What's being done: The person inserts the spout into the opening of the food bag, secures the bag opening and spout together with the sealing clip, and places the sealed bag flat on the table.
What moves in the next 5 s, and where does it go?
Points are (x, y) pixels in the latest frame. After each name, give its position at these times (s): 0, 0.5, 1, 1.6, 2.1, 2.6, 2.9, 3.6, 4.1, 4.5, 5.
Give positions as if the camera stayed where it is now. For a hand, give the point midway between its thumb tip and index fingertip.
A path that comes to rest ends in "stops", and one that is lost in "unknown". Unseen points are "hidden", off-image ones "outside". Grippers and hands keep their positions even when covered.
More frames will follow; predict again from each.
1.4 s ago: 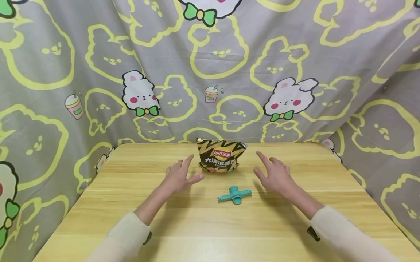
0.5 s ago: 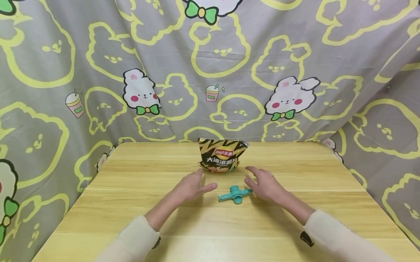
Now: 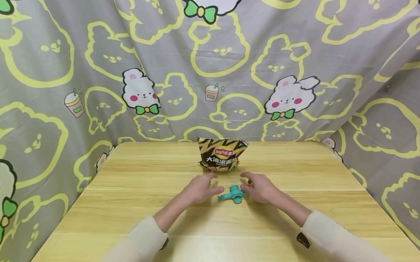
teal capped spout: (236, 192) (236, 192) (236, 192) (235, 193) (234, 193) (233, 186) (234, 184) (235, 178) stops
teal sealing clip: (234, 194) (234, 194) (235, 194) (235, 195) (235, 197) (233, 190) (234, 188) (233, 181) stops
left hand: (220, 183) (225, 190) (226, 194) (226, 196) (225, 197) (227, 196) (225, 190) (225, 180) (227, 181) (226, 180) (223, 180)
right hand: (242, 182) (241, 187) (243, 191) (247, 199) (248, 200) (248, 193) (246, 192) (240, 182) (234, 179) stops

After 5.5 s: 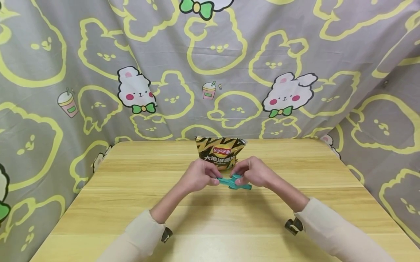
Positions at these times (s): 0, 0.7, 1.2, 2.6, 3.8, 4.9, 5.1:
teal capped spout: (235, 179) (235, 180) (235, 180) (237, 178) (238, 178) (241, 167) (243, 156)
left hand: (221, 182) (221, 184) (222, 186) (216, 193) (218, 166) (221, 139) (220, 139)
right hand: (234, 181) (235, 182) (234, 182) (237, 178) (237, 178) (241, 165) (244, 154)

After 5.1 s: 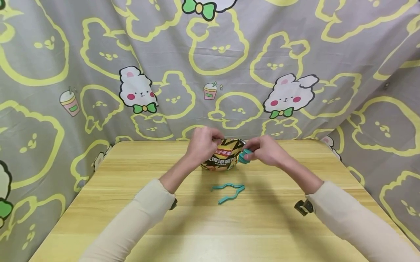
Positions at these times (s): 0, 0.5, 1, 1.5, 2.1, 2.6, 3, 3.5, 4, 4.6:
teal capped spout: (244, 156) (247, 139) (245, 141) stops
right hand: (245, 155) (247, 137) (247, 141) (246, 144) (243, 146) (242, 145) (243, 143) (249, 147) (245, 169) (238, 192)

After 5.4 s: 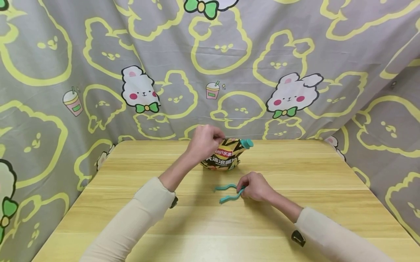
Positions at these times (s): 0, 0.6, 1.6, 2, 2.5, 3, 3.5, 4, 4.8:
teal sealing clip: (231, 192) (239, 181) (259, 154) (258, 154) (258, 155) (254, 155) (248, 152) (240, 146) (238, 143)
right hand: (242, 195) (251, 185) (271, 162) (270, 162) (270, 162) (266, 162) (259, 161) (252, 157) (249, 150)

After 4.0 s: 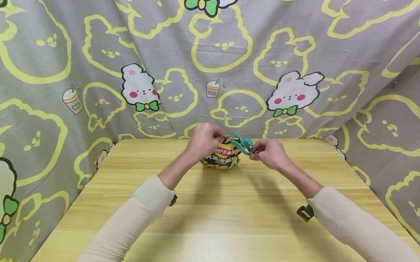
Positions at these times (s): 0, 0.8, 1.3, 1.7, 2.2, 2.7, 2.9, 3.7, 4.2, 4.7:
left hand: (221, 138) (220, 138) (221, 138) (220, 138) (221, 138) (233, 138) (233, 138) (231, 139) (229, 139) (227, 139)
right hand: (252, 156) (250, 149) (247, 148) (247, 149) (246, 149) (246, 149) (245, 149) (244, 150) (239, 150) (235, 148)

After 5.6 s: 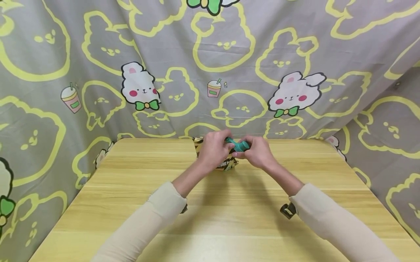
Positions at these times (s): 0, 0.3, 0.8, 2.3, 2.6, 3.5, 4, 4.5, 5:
left hand: (235, 143) (234, 143) (233, 140) (213, 143) (214, 142) (195, 144) (198, 154) (201, 152) (201, 148)
right hand: (236, 152) (236, 152) (236, 150) (247, 157) (249, 158) (253, 162) (246, 162) (237, 162) (233, 159)

